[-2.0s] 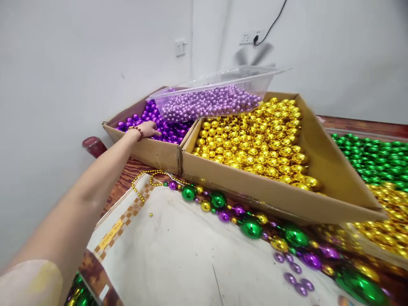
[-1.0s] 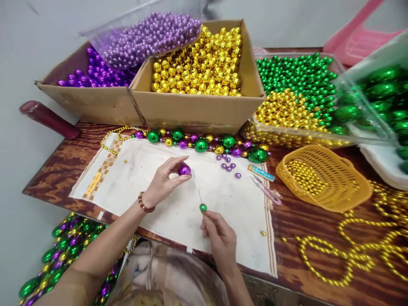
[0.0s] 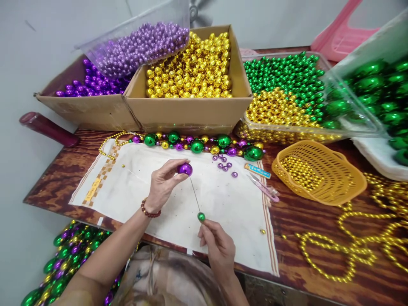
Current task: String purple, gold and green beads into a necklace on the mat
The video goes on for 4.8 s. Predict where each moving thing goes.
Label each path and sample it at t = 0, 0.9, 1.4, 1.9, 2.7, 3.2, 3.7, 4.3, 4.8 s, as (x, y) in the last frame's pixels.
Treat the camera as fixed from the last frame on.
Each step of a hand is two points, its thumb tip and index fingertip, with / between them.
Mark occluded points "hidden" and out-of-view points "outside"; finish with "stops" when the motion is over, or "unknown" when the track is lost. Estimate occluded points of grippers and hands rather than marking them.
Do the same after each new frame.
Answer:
large purple bead: (186, 170) (190, 178) (185, 179) (183, 178) (185, 187) (194, 184) (223, 196) (213, 199) (215, 200)
small green bead: (201, 217) (197, 211) (197, 211) (194, 205) (191, 205) (196, 199) (223, 209) (217, 212) (218, 215)
long beading needle: (196, 197) (195, 197) (194, 198) (191, 195) (189, 183) (194, 173) (202, 178) (211, 184) (212, 182)
left hand: (188, 175)/(186, 161) (189, 179)/(190, 166) (184, 181)/(186, 166) (182, 182)/(182, 168) (192, 192)/(186, 177) (204, 187)/(201, 178) (271, 160)/(279, 147) (284, 120)/(292, 120) (223, 146)/(225, 148)
right hand: (204, 226)/(199, 224) (199, 219)/(193, 218) (200, 219)/(193, 219) (195, 212)/(189, 212) (192, 210)/(185, 211) (197, 210)/(193, 205) (224, 215)/(216, 218) (221, 218)/(210, 220) (223, 225)/(215, 228)

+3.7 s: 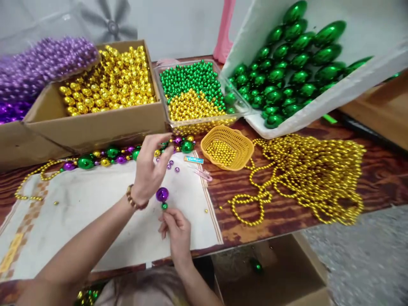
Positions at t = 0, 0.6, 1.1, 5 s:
large purple bead: (163, 195) (154, 203) (157, 201) hidden
small green bead: (164, 207) (159, 214) (161, 214) hidden
long beading needle: (136, 186) (156, 186) (144, 187) hidden
left hand: (171, 154)/(173, 142) (193, 116)/(196, 116) (137, 152)/(143, 153) (61, 213)/(67, 205)
right hand: (164, 212)/(161, 218) (166, 216)/(160, 222) (160, 222)/(157, 229) unknown

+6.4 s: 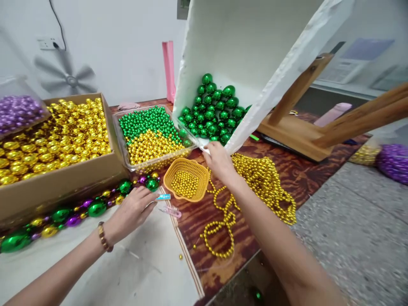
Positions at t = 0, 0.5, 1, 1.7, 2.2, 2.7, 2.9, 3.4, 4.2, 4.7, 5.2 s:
large green bead: hidden hidden hidden hidden hidden hidden hidden hidden (177, 172) (162, 201) (97, 267)
large green bead: hidden hidden hidden hidden hidden (191, 138) (180, 172) (173, 183) stops
large green bead: hidden hidden (225, 97) (194, 130) (188, 190) stops
large green bead: hidden hidden hidden hidden hidden hidden hidden hidden (194, 164) (181, 174) (181, 174)
large green bead: hidden hidden hidden hidden hidden hidden (196, 171) (199, 179) (195, 178) stops
left hand: (155, 203)/(160, 199) (181, 150)/(183, 147) (188, 149)/(189, 149) (180, 141)/(180, 135) (182, 146)/(182, 140) (179, 144)/(181, 141) (179, 144)/(181, 142) (210, 165)/(209, 163) (181, 178)/(180, 163) (158, 197)/(163, 188) (104, 268)/(98, 251)
right hand: (206, 154)/(203, 152) (225, 91)/(232, 83) (222, 99)/(230, 95) (193, 131)/(194, 127) (201, 127)/(206, 123) (190, 136)/(190, 132) (185, 162)/(183, 155) (211, 145)/(210, 148) (198, 164)/(196, 157) (195, 197)/(190, 197) (158, 267)/(158, 269)

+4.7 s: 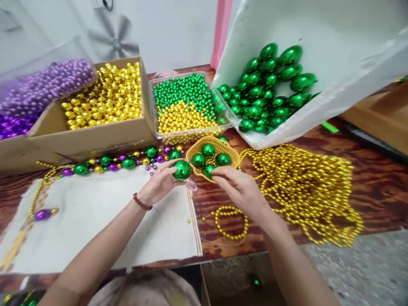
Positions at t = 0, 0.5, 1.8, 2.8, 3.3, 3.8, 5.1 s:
long beading needle: hidden hidden (132, 220) (128, 217) (127, 229) (126, 228) (122, 224)
large green bead: (182, 170) (126, 202) (94, 191) (96, 195) (88, 214) (87, 214) (90, 208)
left hand: (178, 165)/(185, 159) (130, 204)/(128, 192) (86, 190)/(93, 179) (87, 193)/(97, 182) (88, 222)/(88, 199) (82, 220)/(87, 198) (87, 212)/(94, 193)
right hand: (217, 175)/(211, 174) (170, 220)/(169, 221) (137, 243)/(135, 248) (130, 239)/(127, 243) (128, 235)/(121, 236) (128, 236)/(118, 237) (124, 232)/(115, 235)

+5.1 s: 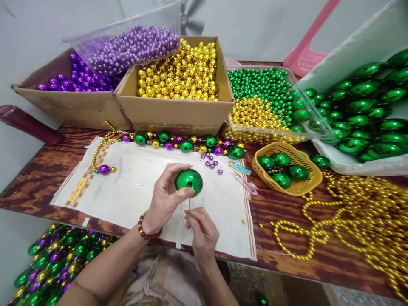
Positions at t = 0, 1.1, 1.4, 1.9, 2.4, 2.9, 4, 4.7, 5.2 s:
large green bead: (189, 183) (182, 183) (177, 172) (185, 184) (185, 182) (182, 178) (186, 186) (181, 180) (181, 182)
left hand: (191, 186)/(189, 168) (183, 185)/(178, 168) (176, 170)/(174, 158) (189, 191)/(184, 170) (187, 191)/(185, 169) (182, 182)/(180, 165) (181, 192)/(184, 169) (178, 186)/(183, 167) (179, 189)/(181, 166)
right hand: (191, 215)/(184, 215) (192, 215)/(186, 214) (190, 225)/(184, 225) (189, 214)/(182, 213) (191, 214)/(185, 213) (189, 214)/(184, 213) (190, 216)/(184, 217) (186, 216)/(179, 217) (185, 215)/(179, 216)

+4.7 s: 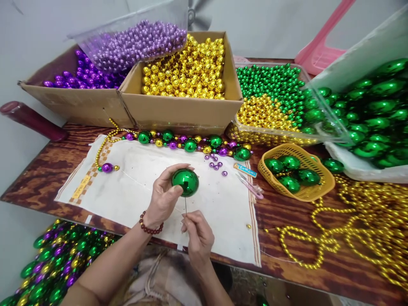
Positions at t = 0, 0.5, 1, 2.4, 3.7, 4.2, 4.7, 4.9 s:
long beading needle: (186, 207) (184, 207) (208, 203) (287, 204) (190, 201) (190, 200) (194, 209) (195, 209)
large green bead: (185, 182) (185, 184) (186, 164) (199, 160) stops
large green bead: (275, 165) (275, 165) (275, 165) (248, 197) (187, 166) (189, 169) (196, 186) (195, 186)
left hand: (181, 188)/(186, 168) (182, 191)/(184, 166) (194, 171)/(190, 154) (247, 203)/(253, 181) (182, 163)/(186, 152) (183, 166)/(188, 156) (187, 186)/(195, 169) (186, 188)/(194, 170)
right hand: (188, 217)/(182, 219) (187, 216)/(181, 217) (212, 228)/(206, 227) (261, 224)/(256, 222) (195, 228)/(189, 228) (194, 224)/(188, 224) (195, 216)/(189, 214) (195, 218)/(190, 216)

